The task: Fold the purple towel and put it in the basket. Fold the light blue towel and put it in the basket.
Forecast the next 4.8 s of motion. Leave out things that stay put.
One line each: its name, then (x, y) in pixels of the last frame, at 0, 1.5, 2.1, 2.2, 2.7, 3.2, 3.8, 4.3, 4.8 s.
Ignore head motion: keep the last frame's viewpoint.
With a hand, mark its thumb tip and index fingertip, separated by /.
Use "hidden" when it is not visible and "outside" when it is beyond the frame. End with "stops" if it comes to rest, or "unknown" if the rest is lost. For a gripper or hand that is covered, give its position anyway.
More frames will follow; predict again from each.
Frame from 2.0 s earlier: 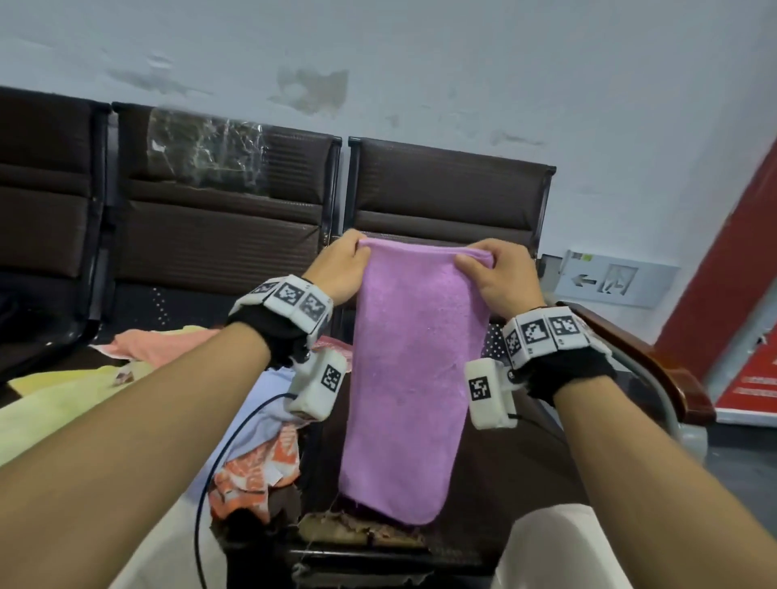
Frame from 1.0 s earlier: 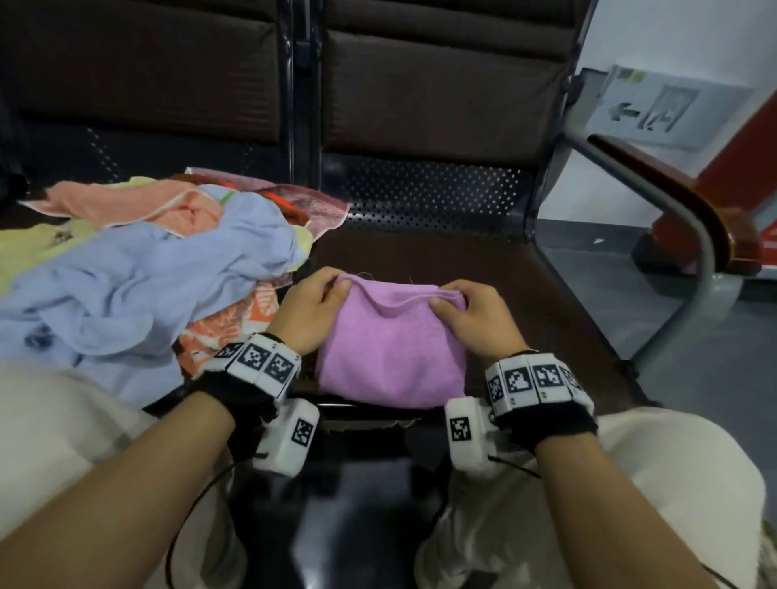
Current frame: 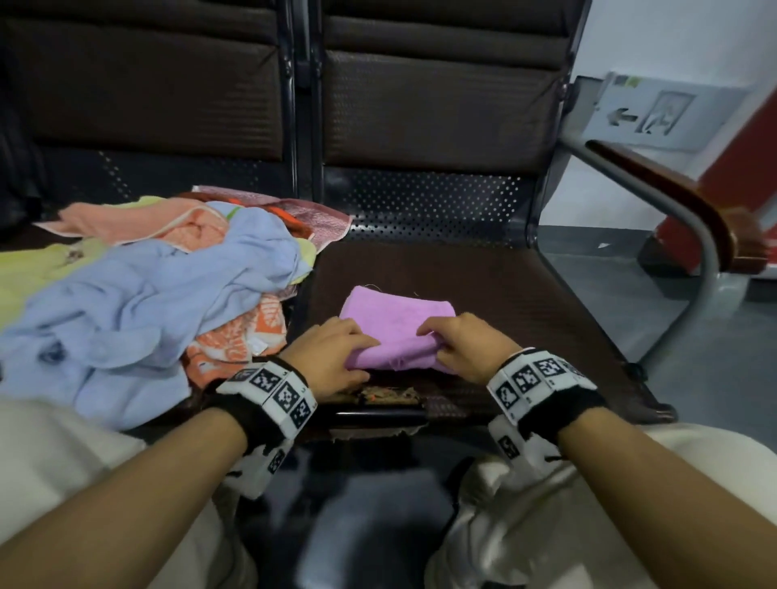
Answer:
purple towel: (396, 328) (454, 313) outside outside outside outside outside hidden hidden
light blue towel: (194, 285) (194, 285) (194, 285) (194, 285) (194, 285) (194, 285) (194, 285) (194, 285) (204, 262)
left hand: (373, 372)/(380, 347) (459, 339)/(466, 291) outside outside outside (680, 548)/(672, 554) (517, 222)/(531, 233) (208, 281)/(211, 264) (215, 283)/(206, 283)
right hand: (441, 352)/(418, 333) (479, 300)/(485, 255) outside outside outside outside (560, 269)/(542, 270) (281, 257)/(276, 254) (252, 275)/(256, 273)

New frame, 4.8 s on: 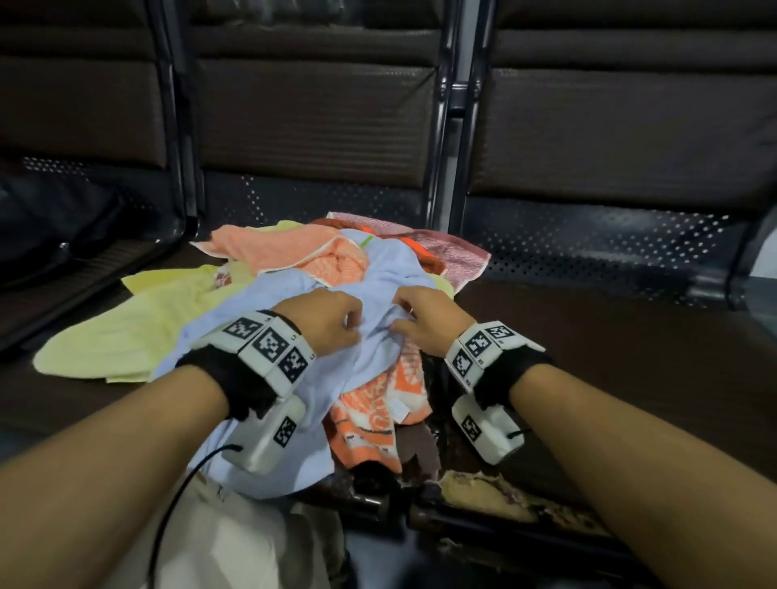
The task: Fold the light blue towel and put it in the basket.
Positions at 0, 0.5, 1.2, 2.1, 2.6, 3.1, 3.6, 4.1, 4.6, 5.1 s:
light blue towel: (364, 310) (583, 363) (585, 439) (610, 386) (557, 407) (601, 424) (614, 398) (596, 402) (605, 418) (629, 378)
left hand: (362, 330)/(354, 329) (533, 256)/(529, 272) (513, 358)/(511, 314) (529, 310)/(537, 313) (525, 337)/(513, 334) (506, 320)/(489, 319) (535, 267)/(539, 283) (523, 299)/(527, 296) (580, 306)/(583, 315) (487, 245)/(510, 246)
right hand: (398, 322)/(405, 321) (597, 236)/(606, 243) (570, 398)/(603, 404) (602, 245)/(597, 262) (595, 453)/(625, 428) (613, 415)/(606, 374) (608, 315)/(617, 302) (562, 304)/(567, 311) (559, 297)/(557, 304) (606, 299)/(677, 317)

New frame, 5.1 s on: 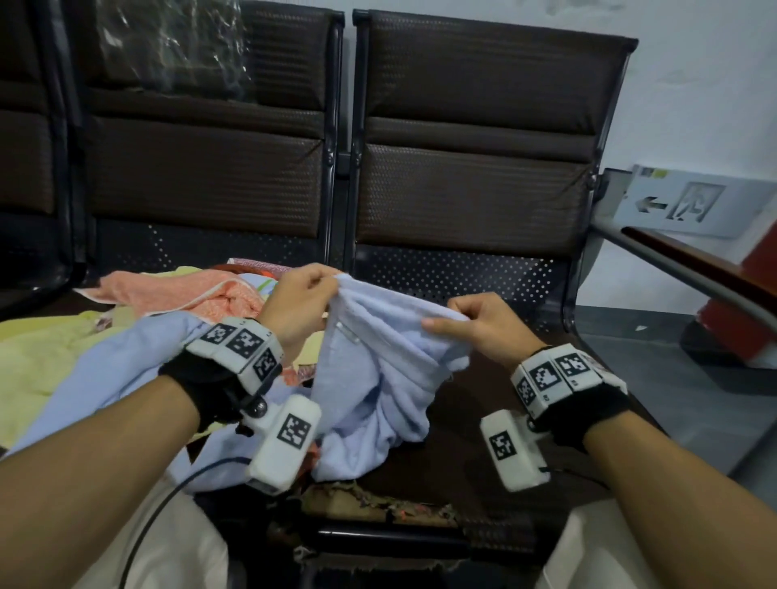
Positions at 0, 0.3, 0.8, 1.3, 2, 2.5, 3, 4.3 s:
light blue towel: (379, 370) (365, 368) (348, 370) (350, 365) (378, 355) (463, 303) (423, 385) (412, 436)
left hand: (333, 283)/(352, 283) (313, 281)/(330, 285) (253, 272)/(255, 278) (241, 289)/(244, 286) (290, 257)/(298, 262) (215, 57)/(233, 66) (306, 213)/(314, 221) (396, 315)/(409, 322)
right hand: (420, 322)/(464, 332) (435, 385)/(463, 371) (489, 377)/(506, 381) (468, 346)/(498, 362) (518, 300)/(533, 308) (703, 94)/(696, 105) (570, 253)/(565, 247) (395, 330)/(402, 334)

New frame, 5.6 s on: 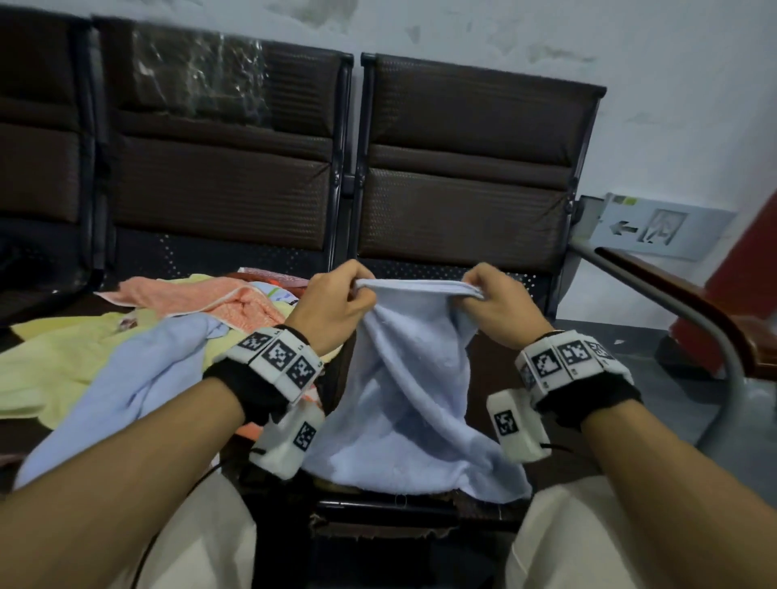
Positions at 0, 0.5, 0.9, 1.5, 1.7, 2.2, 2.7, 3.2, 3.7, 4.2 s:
light blue towel: (410, 395) (438, 337) (447, 239) (431, 472) (423, 447) (422, 421) (424, 409) (430, 429) (422, 413) (444, 411)
left hand: (364, 288)/(373, 289) (350, 182)/(363, 186) (391, 108)/(406, 112) (384, 422)/(398, 419) (377, 376)/(386, 375) (389, 378)/(381, 354) (402, 469)/(408, 437) (381, 412)/(382, 411) (380, 394)/(389, 389) (457, 428)/(448, 360)
right hand: (455, 295)/(462, 294) (479, 172)/(491, 190) (516, 133)/(527, 143) (461, 433)/(464, 434) (464, 399)/(459, 400) (448, 402)/(451, 388) (467, 434)/(448, 429) (478, 433)/(467, 420) (459, 399)/(481, 417) (452, 396)/(460, 385)

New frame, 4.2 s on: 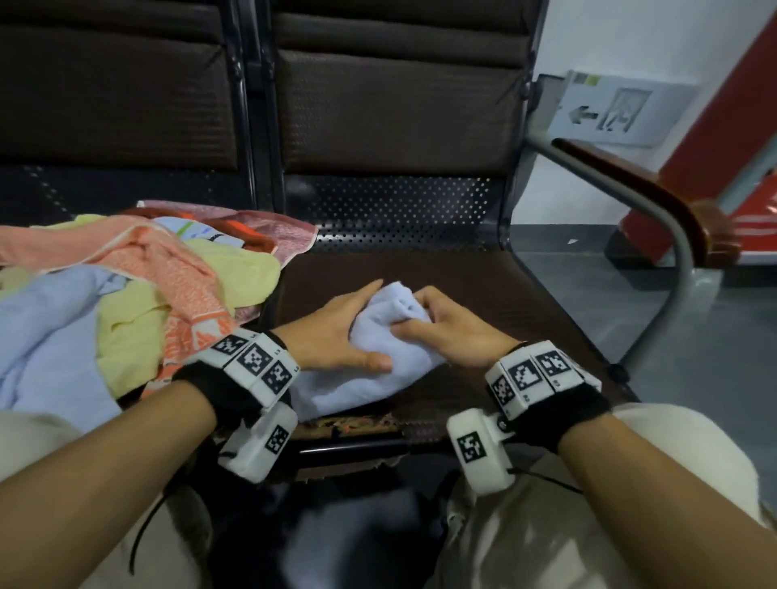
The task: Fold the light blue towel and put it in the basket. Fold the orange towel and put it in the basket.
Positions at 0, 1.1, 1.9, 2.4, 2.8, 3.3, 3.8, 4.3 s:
light blue towel: (379, 350) outside outside hidden hidden hidden hidden hidden
orange patterned towel: (164, 267) (164, 267) (164, 267) (164, 267) (164, 267) (134, 271) (225, 260) (317, 347)
left hand: (399, 364)/(390, 287) outside outside (603, 257)/(591, 271) (242, 257)/(247, 258) (164, 311)/(170, 290) (224, 265)/(224, 251) (305, 346)/(321, 329)
right hand: (393, 328)/(403, 315) outside outside (585, 280)/(571, 277) (327, 248)/(324, 247) (198, 324)/(213, 298) (314, 223)/(294, 210) (362, 337)/(389, 341)

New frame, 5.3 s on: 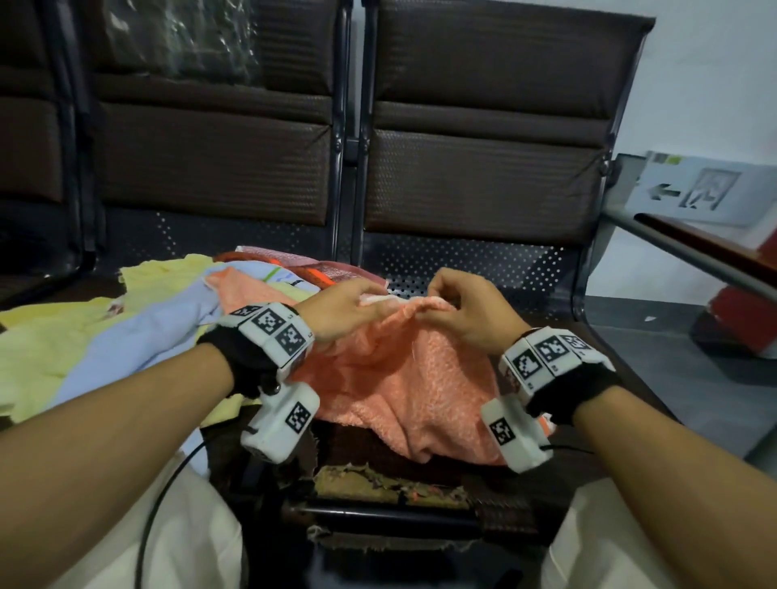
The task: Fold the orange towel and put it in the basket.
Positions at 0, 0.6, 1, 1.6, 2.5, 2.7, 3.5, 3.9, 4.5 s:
orange patterned towel: (401, 376) (384, 356) (386, 349) (406, 338) (428, 373) (419, 361) (421, 354) (408, 347) (411, 358)
left hand: (398, 302)/(386, 303) (283, 181)/(304, 207) (371, 231)/(383, 244) (386, 309)/(384, 289) (403, 288)/(409, 303) (375, 295)/(389, 291) (375, 257)/(381, 266) (384, 268)/(389, 260) (405, 290)/(414, 269)
right hand: (412, 318)/(435, 307) (467, 384)/(478, 373) (446, 304)/(457, 309) (467, 231)/(468, 267) (410, 317)/(415, 330) (428, 278)/(436, 300) (443, 289)/(429, 267) (410, 290)/(412, 293) (407, 277)/(416, 286)

